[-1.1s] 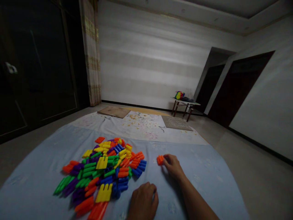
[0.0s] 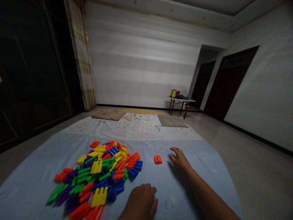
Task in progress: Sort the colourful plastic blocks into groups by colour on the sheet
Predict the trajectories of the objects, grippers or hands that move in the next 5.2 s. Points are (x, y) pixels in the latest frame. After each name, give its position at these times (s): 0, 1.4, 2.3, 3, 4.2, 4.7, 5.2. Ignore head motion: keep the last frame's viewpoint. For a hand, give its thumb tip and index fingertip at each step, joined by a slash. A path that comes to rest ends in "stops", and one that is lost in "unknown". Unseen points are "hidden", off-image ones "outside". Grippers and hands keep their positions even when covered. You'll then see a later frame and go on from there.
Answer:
orange plastic block: (158, 159) (151, 143) stops
orange plastic block: (131, 164) (131, 164) (145, 158) hidden (154, 154) stops
left hand: (154, 202)/(156, 196) (146, 202)/(150, 204) stops
right hand: (171, 155)/(170, 149) (149, 144)/(150, 141) (143, 163)/(144, 155) unknown

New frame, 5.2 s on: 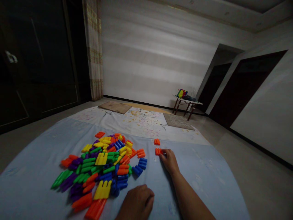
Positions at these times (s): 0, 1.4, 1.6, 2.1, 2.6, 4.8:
blue plastic block: (143, 163) (143, 163) (143, 163) (153, 161) (164, 161) (182, 146)
right hand: (161, 154)/(161, 151) (159, 155)/(157, 153) (150, 163)/(148, 158) (154, 167)/(152, 158) (164, 165)/(166, 159) (181, 148)/(185, 144)

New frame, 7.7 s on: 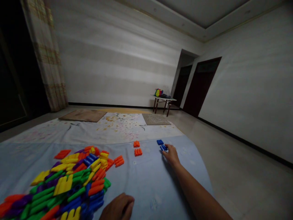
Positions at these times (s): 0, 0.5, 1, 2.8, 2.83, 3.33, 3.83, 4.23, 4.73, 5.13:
pile of colourful plastic blocks: (66, 185) (66, 185) (66, 185) (66, 185) (66, 185) (66, 185) (66, 187) (64, 194) (63, 202) (61, 207)
right hand: (164, 151)/(164, 145) (165, 152)/(166, 147) (166, 152)/(167, 147) (173, 160)/(173, 155) stops

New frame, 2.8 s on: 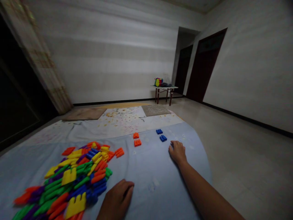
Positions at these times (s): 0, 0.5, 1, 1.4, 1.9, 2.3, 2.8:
pile of colourful plastic blocks: (70, 180) (70, 180) (72, 180) (68, 186) (66, 193) (64, 197) (68, 197)
left hand: (132, 189)/(134, 188) (116, 176)/(119, 168) (92, 163)/(85, 157) (105, 168)/(103, 158) (108, 184)/(110, 167) (109, 174)/(111, 166) (144, 195)/(147, 192)
right hand: (171, 147)/(171, 143) (171, 147)/(171, 143) (170, 147)/(170, 143) (171, 148)/(171, 144) (171, 148)/(171, 144) (170, 147)/(170, 143) (155, 148)/(153, 144)

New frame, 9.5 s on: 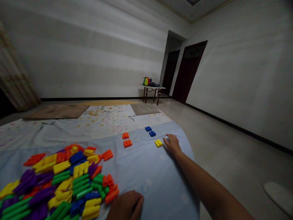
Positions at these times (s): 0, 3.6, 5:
yellow plastic block: (159, 143) (155, 140) (153, 142)
orange plastic block: (108, 181) (108, 181) (128, 159)
left hand: (141, 200)/(142, 206) (138, 203)/(141, 206) (143, 219)/(144, 219)
right hand: (164, 139)/(166, 135) (156, 142)/(157, 137) (122, 166)/(125, 159)

